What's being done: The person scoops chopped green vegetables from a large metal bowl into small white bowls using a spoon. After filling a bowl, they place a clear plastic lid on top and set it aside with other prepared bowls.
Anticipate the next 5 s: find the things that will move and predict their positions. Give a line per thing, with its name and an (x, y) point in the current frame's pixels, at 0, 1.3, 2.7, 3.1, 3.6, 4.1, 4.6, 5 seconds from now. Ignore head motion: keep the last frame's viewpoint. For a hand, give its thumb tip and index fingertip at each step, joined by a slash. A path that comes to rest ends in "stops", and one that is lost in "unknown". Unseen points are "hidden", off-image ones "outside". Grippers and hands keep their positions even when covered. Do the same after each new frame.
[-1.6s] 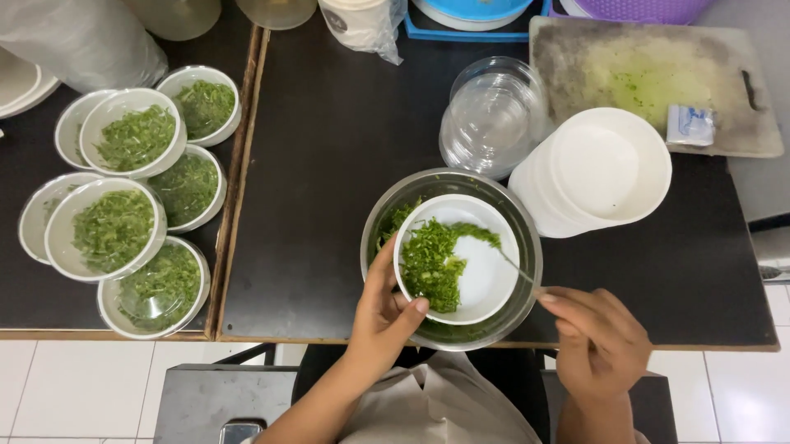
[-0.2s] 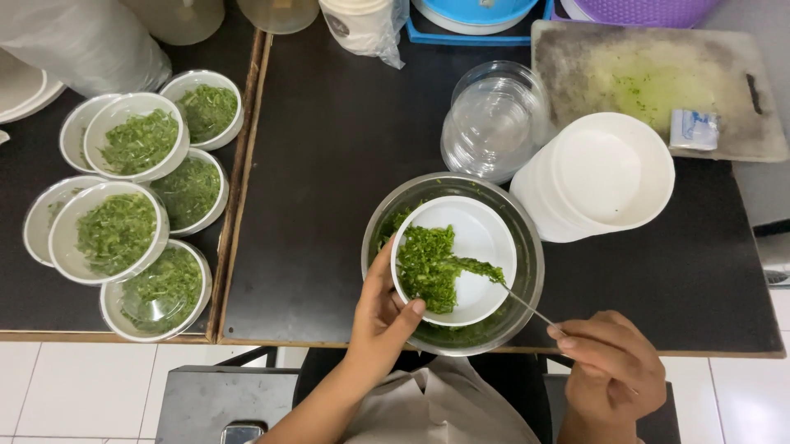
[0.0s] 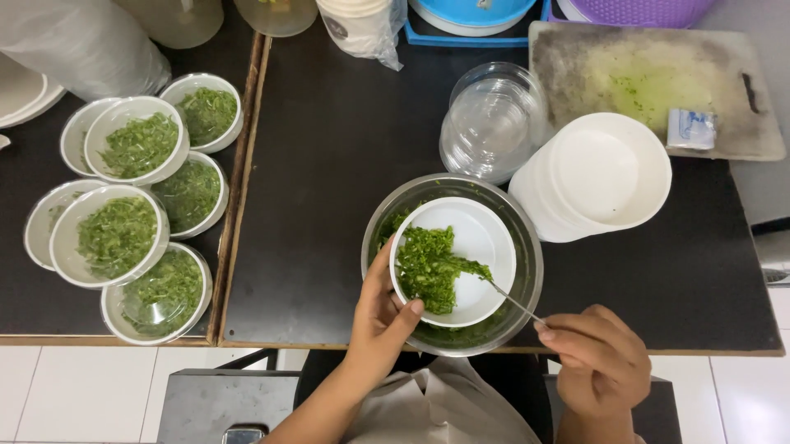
small white bowl: (452, 261) (407, 246) (408, 250) (407, 250) (404, 246) (438, 262) (449, 264) (451, 269)
metal spoon: (512, 300) (532, 270) (510, 303) (522, 291) (556, 273) (552, 271) (535, 312) (544, 302)
left hand: (418, 302)/(396, 239) (393, 291)/(347, 227) (371, 284)/(347, 227) (366, 280)/(345, 227) (365, 277)/(338, 226) (383, 273)/(377, 220) (388, 254)/(409, 208) (391, 256)/(411, 217)
right hand: (568, 351)/(546, 336) (567, 289)/(548, 278) (549, 289)/(528, 304) (574, 264)/(548, 287) (623, 264)/(598, 277) (632, 287)/(593, 281) (613, 344)/(574, 328) (622, 322)/(581, 318)

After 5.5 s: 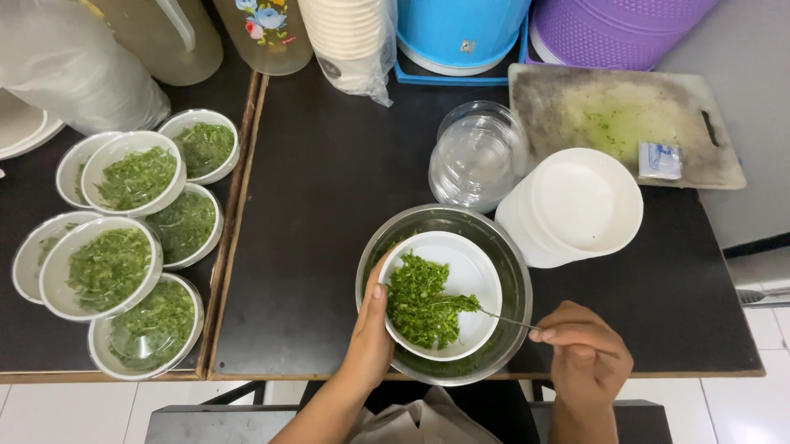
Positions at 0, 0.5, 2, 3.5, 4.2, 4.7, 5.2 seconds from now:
small white bowl: (439, 295) (425, 288) (379, 277) (391, 274) (388, 274) (385, 271) (394, 273)
metal spoon: (509, 321) (575, 301) (505, 333) (514, 315) (524, 307) (539, 295) (502, 312)
left hand: (380, 285)/(400, 247) (362, 301)/(376, 249) (332, 318)/(326, 266) (349, 314)/(333, 260) (348, 313)/(331, 260) (348, 313)/(328, 259) (357, 312)/(337, 257)
right hand: (578, 341)/(544, 340) (655, 317)/(622, 321) (550, 341)/(524, 340) (559, 299)/(533, 315) (583, 285)/(562, 303) (607, 285)/(579, 297) (539, 294)/(518, 308)

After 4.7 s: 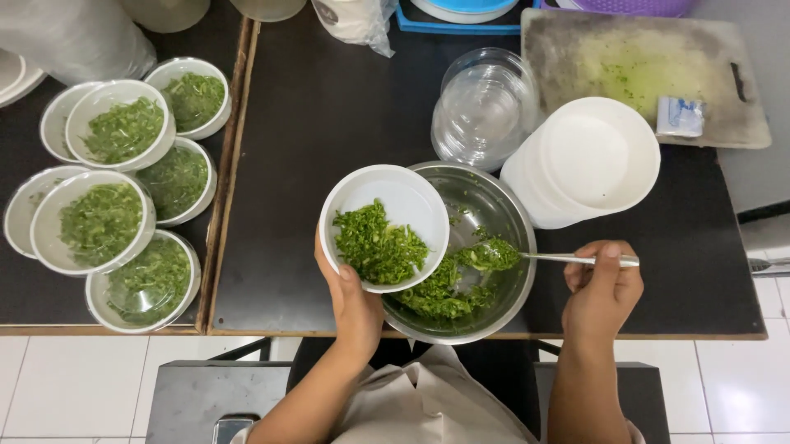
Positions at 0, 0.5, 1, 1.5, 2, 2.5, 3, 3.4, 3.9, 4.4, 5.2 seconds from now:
small white bowl: (384, 228) (393, 229) (399, 230) (397, 230) (418, 244) (442, 268) (435, 265) (442, 260) (440, 262) (441, 261) (427, 244)
metal spoon: (543, 257) (504, 273) (527, 268) (574, 265) (591, 252) (548, 265) (531, 296) (530, 301) (525, 291) (529, 294) (503, 272)
left hand: (344, 269)/(325, 216) (353, 268)/(333, 213) (360, 267)/(339, 212) (356, 272)/(336, 210) (377, 263)/(368, 208) (391, 267)/(402, 219) (385, 267)/(394, 218) (395, 263)/(396, 214) (394, 265)/(400, 215) (391, 263)/(399, 213) (390, 268)/(376, 213)
right hand: (614, 246)/(584, 258) (543, 255)/(521, 269) (588, 246)/(565, 262) (662, 257)/(629, 273) (685, 244)/(650, 260) (630, 269)/(603, 277) (605, 362)/(569, 329) (587, 342)/(559, 322) (575, 329)/(551, 316) (574, 337)/(555, 319) (534, 335)/(523, 316)

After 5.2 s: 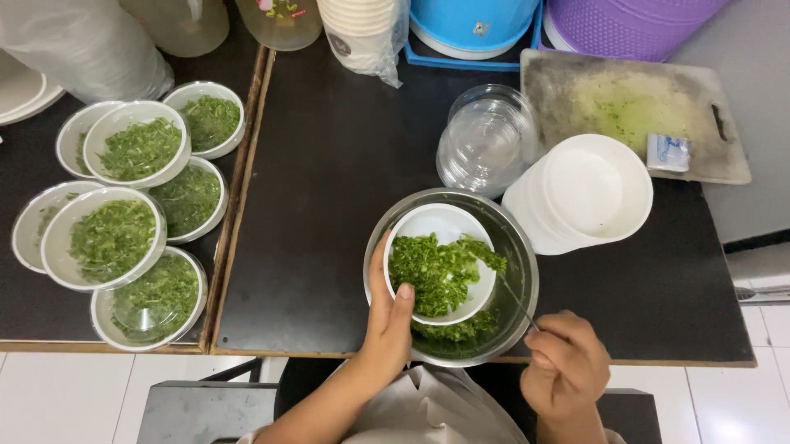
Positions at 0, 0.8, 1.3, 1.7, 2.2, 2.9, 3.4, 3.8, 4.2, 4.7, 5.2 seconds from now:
small white bowl: (439, 264) (439, 267) (439, 261) (441, 264) (449, 281) (454, 300) (453, 303) (453, 296) (452, 296) (450, 292) (445, 269)
metal spoon: (511, 292) (502, 294) (509, 284) (493, 309) (502, 298) (551, 305) (531, 314) (525, 324) (519, 325) (499, 327) (517, 304)
left hand: (405, 285)/(390, 233) (396, 281)/(389, 230) (398, 276)/(390, 228) (400, 280)/(393, 229) (400, 282)/(406, 233) (395, 274)/(419, 243) (398, 275)/(425, 244) (397, 276)/(421, 240) (396, 275)/(419, 242) (394, 277)/(413, 240) (399, 283)/(395, 234)
right hand: (542, 354)/(530, 336) (529, 355)/(516, 342) (538, 341)/(519, 340) (527, 367)/(508, 354) (536, 348)/(518, 333) (627, 314)/(603, 308) (590, 315)/(565, 311) (595, 332)/(571, 327) (575, 346)/(553, 340) (542, 370)/(528, 352) (565, 353)/(551, 338)

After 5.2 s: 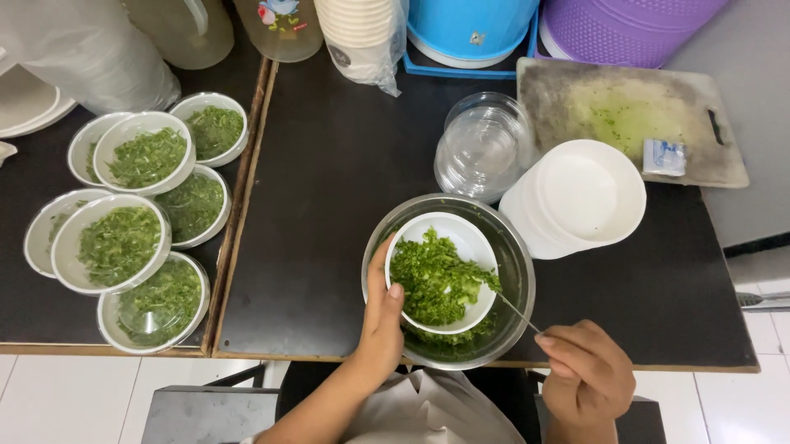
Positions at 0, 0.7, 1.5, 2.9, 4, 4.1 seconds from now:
small white bowl: (442, 273) (441, 274) (445, 284) (443, 281) (418, 267) (419, 267)
metal spoon: (513, 308) (511, 299) (489, 308) (493, 287) (511, 305) (520, 304)
left hand: (397, 286)/(394, 239) (394, 288)/(394, 240) (396, 288)/(403, 242) (394, 288)/(402, 242) (369, 288)/(365, 242) (371, 288)/(365, 242)
right hand: (561, 356)/(547, 341) (548, 344)/(534, 331) (512, 347)/(502, 338) (533, 333)/(516, 325) (554, 291)/(538, 301) (565, 286)/(548, 299)

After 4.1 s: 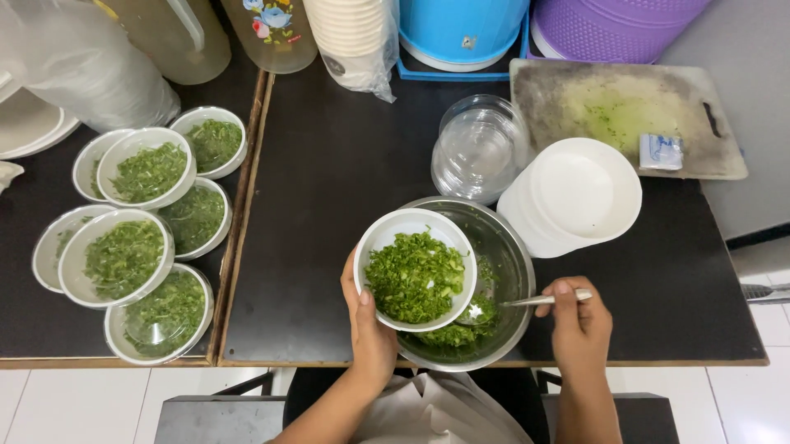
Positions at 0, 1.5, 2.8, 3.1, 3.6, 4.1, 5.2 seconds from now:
small white bowl: (415, 270) (451, 309) (446, 300) (447, 300) (443, 294) (441, 278) (441, 274)
metal spoon: (518, 302) (506, 304) (497, 331) (506, 309) (522, 322) stops
left hand: (367, 293)/(361, 247) (393, 287)/(420, 254) (391, 287)/(410, 248) (390, 289)/(410, 247) (389, 288)/(405, 246) (392, 294)/(394, 245) (401, 302)/(390, 244)
right hand: (562, 283)/(546, 296) (550, 352)/(536, 341) (525, 371)/(512, 354) (548, 350)/(530, 345) (566, 379)/(552, 363) (565, 381)/(554, 365) (531, 379)/(534, 369)

